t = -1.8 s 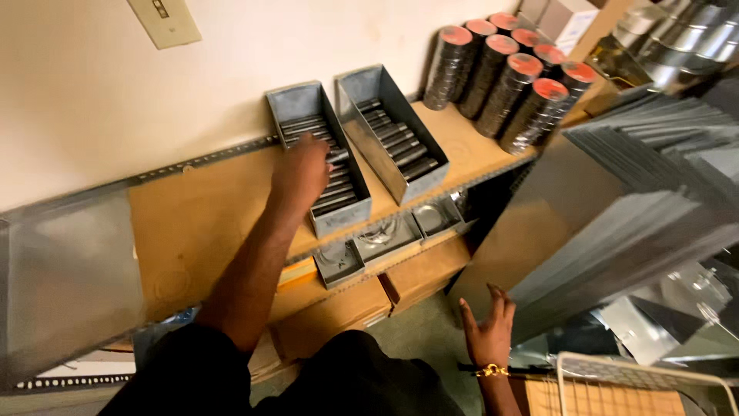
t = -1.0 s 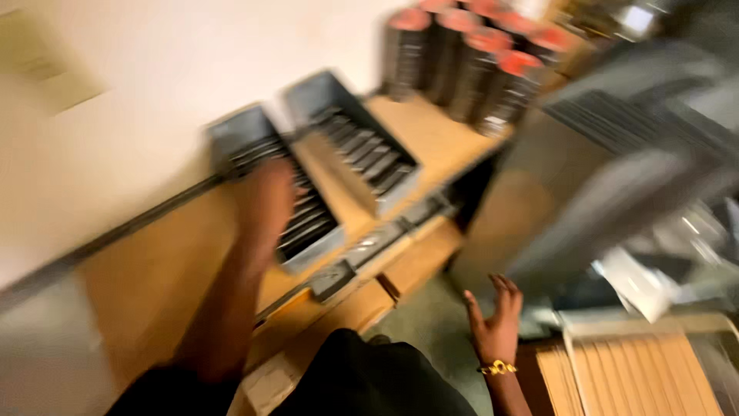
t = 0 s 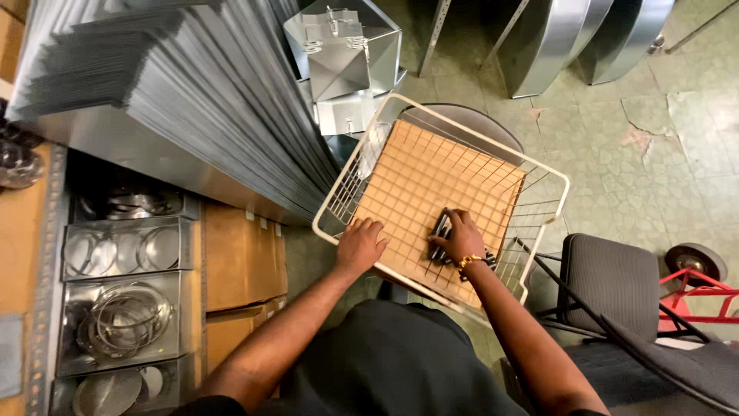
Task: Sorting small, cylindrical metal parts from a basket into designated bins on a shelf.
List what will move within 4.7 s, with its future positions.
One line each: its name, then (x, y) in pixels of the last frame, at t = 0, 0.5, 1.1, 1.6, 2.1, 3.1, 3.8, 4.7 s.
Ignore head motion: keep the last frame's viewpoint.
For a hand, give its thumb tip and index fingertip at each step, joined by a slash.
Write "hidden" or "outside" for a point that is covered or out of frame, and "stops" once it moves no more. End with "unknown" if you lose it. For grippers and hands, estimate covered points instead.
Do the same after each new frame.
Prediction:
black metal pipe nipple: (440, 226) (438, 224) (426, 211) (293, 243) outside outside hidden hidden
left hand: (386, 242)/(382, 229) (385, 236)/(379, 229) (386, 234)/(377, 218) (308, 254)/(301, 235) outside outside (334, 262)/(327, 244) (372, 250)/(368, 248)
right hand: (430, 241)/(444, 211) (432, 241)/(438, 204) (414, 235)/(436, 184) (302, 280)/(281, 228) (193, 372)/(110, 328) (178, 372)/(106, 323) (347, 265)/(353, 234) (442, 262)/(453, 217)

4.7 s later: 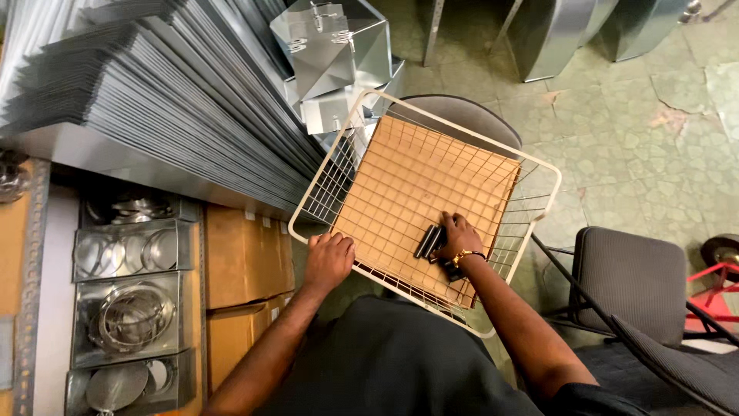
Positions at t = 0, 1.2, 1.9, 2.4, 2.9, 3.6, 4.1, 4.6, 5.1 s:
black metal pipe nipple: (442, 239) (215, 284) outside outside hidden hidden hidden hidden hidden
black metal pipe nipple: hidden hidden hidden hidden hidden (432, 242) (431, 243) (410, 238) (211, 292)
left hand: (354, 246)/(351, 245) (220, 296)/(221, 283) outside outside (150, 310)/(134, 307) (367, 262)/(361, 251) (364, 262)/(360, 251) (370, 264)/(363, 236) (231, 305)/(223, 284)
right hand: (433, 258)/(444, 212) (223, 339)/(160, 293) (96, 397)/outside (103, 382)/(15, 351) (252, 296)/(252, 257) (428, 249)/(439, 254) (429, 236)/(443, 241) (402, 233)/(410, 239) (253, 277)/(253, 270)

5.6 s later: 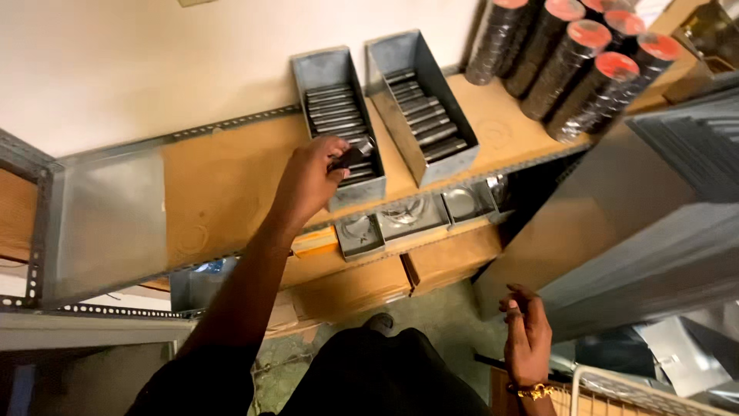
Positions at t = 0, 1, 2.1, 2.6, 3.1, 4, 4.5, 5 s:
black metal pipe nipple: outside outside outside outside outside (437, 204) (346, 145) hidden
left hand: (346, 173)/(349, 149) (499, 283)/(500, 267) outside outside outside (444, 223)/(447, 202) (345, 154)/(347, 148) (348, 177)/(349, 164)
right hand: (515, 303)/(508, 289) (555, 401)/(570, 396) outside outside outside (506, 286)/(527, 263) (485, 266)/(504, 239) (520, 292)/(540, 271)

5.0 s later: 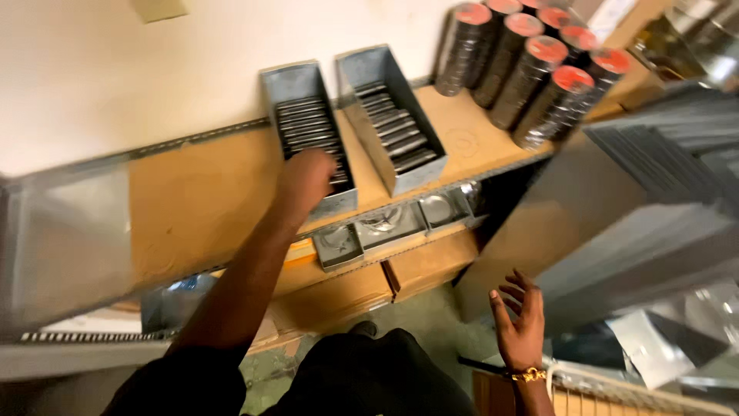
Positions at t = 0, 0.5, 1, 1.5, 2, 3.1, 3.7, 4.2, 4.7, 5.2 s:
black metal pipe nipple: outside outside outside outside outside (426, 341) (316, 181) hidden hidden hidden
left hand: (328, 188)/(327, 176) (458, 249)/(476, 243) outside outside outside (423, 348)/(448, 350) (313, 190)/(313, 187) (319, 181)/(325, 181) outside outside
right hand: (496, 294)/(513, 273) outside/(577, 405) outside outside outside (473, 410)/(502, 404) (462, 348)/(487, 332) (487, 393)/(515, 381) outside outside

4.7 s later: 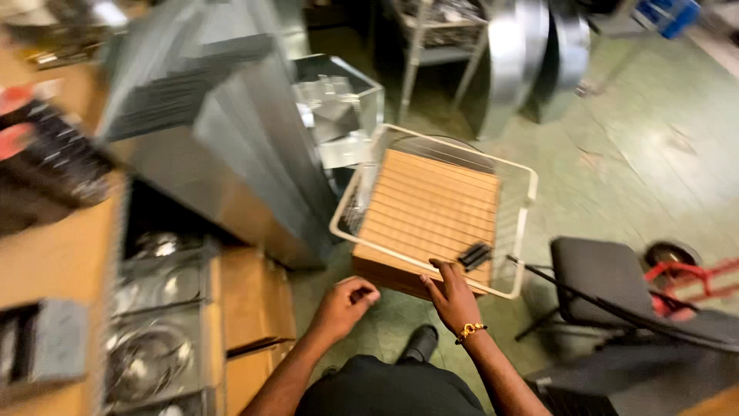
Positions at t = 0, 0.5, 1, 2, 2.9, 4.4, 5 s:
black metal pipe nipple: (460, 247) (460, 247) (460, 254) (440, 217) (263, 335) hidden hidden
left hand: (376, 293)/(378, 297) (458, 254)/(454, 258) (466, 250)/(453, 251) (448, 203)/(447, 215) (272, 331)/(274, 314) outside (380, 306)/(377, 306)
right hand: (423, 278)/(429, 263) (459, 268)/(461, 263) (449, 274)/(455, 282) (443, 269)/(448, 276) (355, 278)/(356, 252) (340, 306)/(337, 279) (465, 265)/(476, 256)

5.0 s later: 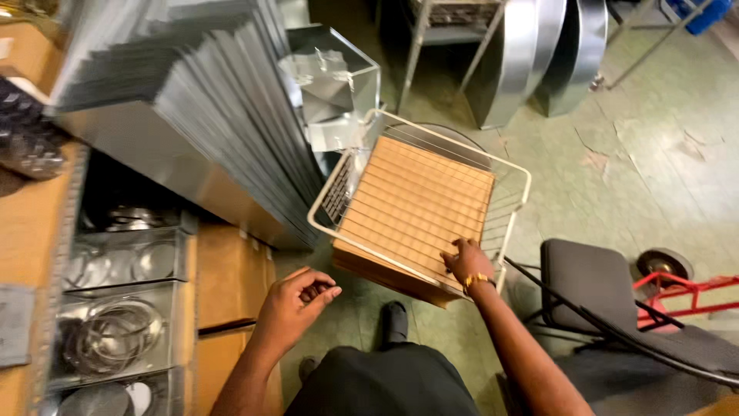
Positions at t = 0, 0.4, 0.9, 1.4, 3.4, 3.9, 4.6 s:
black metal pipe nipple: hidden hidden (451, 261) (341, 258) hidden hidden hidden
black metal pipe nipple: (453, 256) (453, 256) (453, 256) (453, 256) (453, 256) (453, 256) (444, 273)
left hand: (337, 290)/(335, 290) (375, 266)/(371, 265) (369, 265)/(368, 258) (328, 260)/(330, 264) unknown
right hand: (442, 253)/(454, 245) (438, 265)/(458, 246) (448, 258)/(453, 244) (337, 287)/(330, 224) (391, 261)/(397, 249) (432, 276)/(455, 251) (450, 259)/(448, 258)

